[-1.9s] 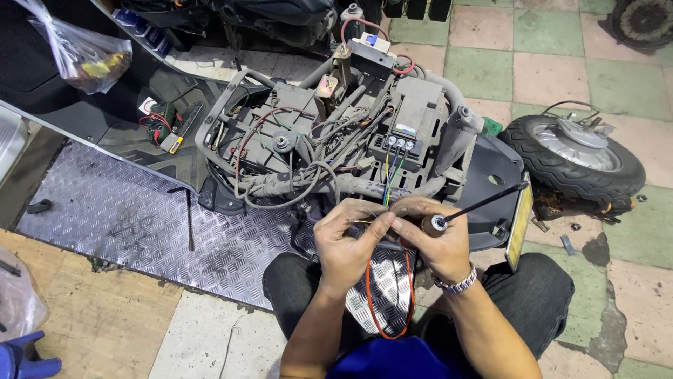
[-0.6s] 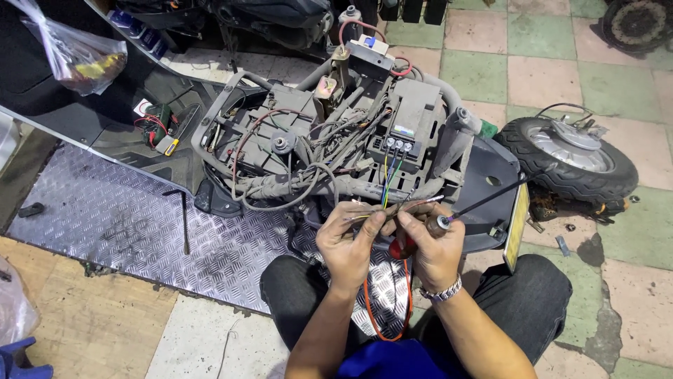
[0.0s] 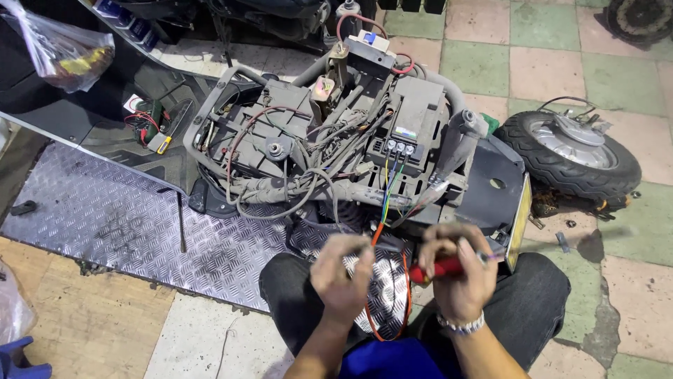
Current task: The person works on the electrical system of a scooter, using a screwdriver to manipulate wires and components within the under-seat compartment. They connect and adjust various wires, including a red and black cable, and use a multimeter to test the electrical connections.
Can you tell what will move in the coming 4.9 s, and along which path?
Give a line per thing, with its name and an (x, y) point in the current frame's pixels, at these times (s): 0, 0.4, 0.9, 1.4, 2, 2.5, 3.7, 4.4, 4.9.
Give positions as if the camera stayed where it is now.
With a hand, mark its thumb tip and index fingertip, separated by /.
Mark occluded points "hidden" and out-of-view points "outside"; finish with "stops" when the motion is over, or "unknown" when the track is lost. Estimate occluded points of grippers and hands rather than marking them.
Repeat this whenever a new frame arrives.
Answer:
red-handled screwdriver: (471, 262) (455, 317) (483, 253) (514, 301) (485, 301) (469, 301) (401, 286) stops
scooter wheel with hub motor: (568, 153) (568, 153) (568, 153) (568, 153) (582, 146) (575, 193) (571, 323) stops
black motor cable with white connector: (570, 99) (570, 99) (570, 99) hidden hidden hidden (520, 267) (500, 295) (480, 286)
left hand: (371, 250)/(372, 242) (421, 330)/(411, 298) (464, 297)/(459, 282) (497, 323)/(490, 307) (485, 305)/(477, 302) (465, 313)/(457, 313) (399, 294)/(393, 292) (511, 277)/(505, 282) (486, 271)/(479, 288)
right hand: (455, 243)/(441, 237) (451, 312)/(418, 303) (476, 264)/(471, 241) (637, 284)/(652, 270) (615, 161)/(597, 179) (595, 215)/(593, 234) (548, 257)/(544, 265) (500, 292)/(495, 294) (480, 289)/(479, 287)

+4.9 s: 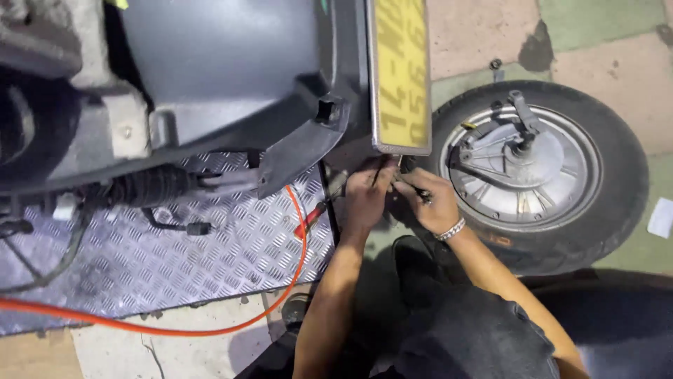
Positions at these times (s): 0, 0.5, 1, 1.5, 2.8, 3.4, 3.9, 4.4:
black motor cable with white connector: (400, 177) (406, 168) (427, 178) (427, 174) (421, 169) (412, 174) (351, 252) (241, 302)
left hand: (392, 159)/(394, 184) (401, 168)/(400, 167) (431, 191)/(426, 173) (432, 182)/(427, 173) (420, 178)/(421, 171) (426, 187)/(419, 185) (367, 257)/(372, 263) (273, 317)/(278, 307)
right hand: (397, 183)/(395, 181) (409, 188)/(409, 176) (428, 183)/(434, 177) (436, 162)/(439, 159) (462, 158)/(468, 143) (415, 179)/(415, 173) (366, 253)/(366, 256) (285, 290)/(290, 274)

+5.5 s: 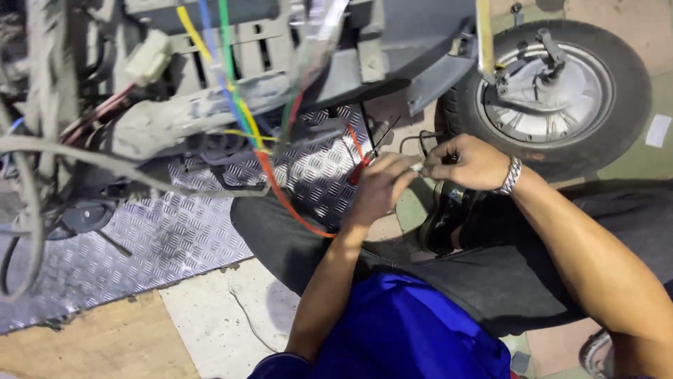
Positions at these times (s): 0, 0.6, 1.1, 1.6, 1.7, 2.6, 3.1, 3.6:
black motor cable with white connector: (421, 166) (424, 168) (419, 161) (414, 147) (414, 147) (415, 143) stops
short black wire sleeve: (405, 172) (399, 176) (398, 171) (283, 291) (194, 327) (239, 183) (255, 131) (244, 109)
left hand: (420, 173)/(421, 161) (425, 173)/(424, 161) (422, 166)/(417, 154) (337, 249)/(344, 240) (274, 271)/(261, 266) (293, 76)/(267, 89) (154, 17)/(141, 65) outside
right hand: (425, 172)/(427, 174) (430, 172)/(431, 165) (426, 167)/(427, 154) (419, 156)/(418, 138) (417, 155)/(417, 138) (423, 148)/(424, 138) (429, 147)/(428, 138) (428, 149)/(426, 141)

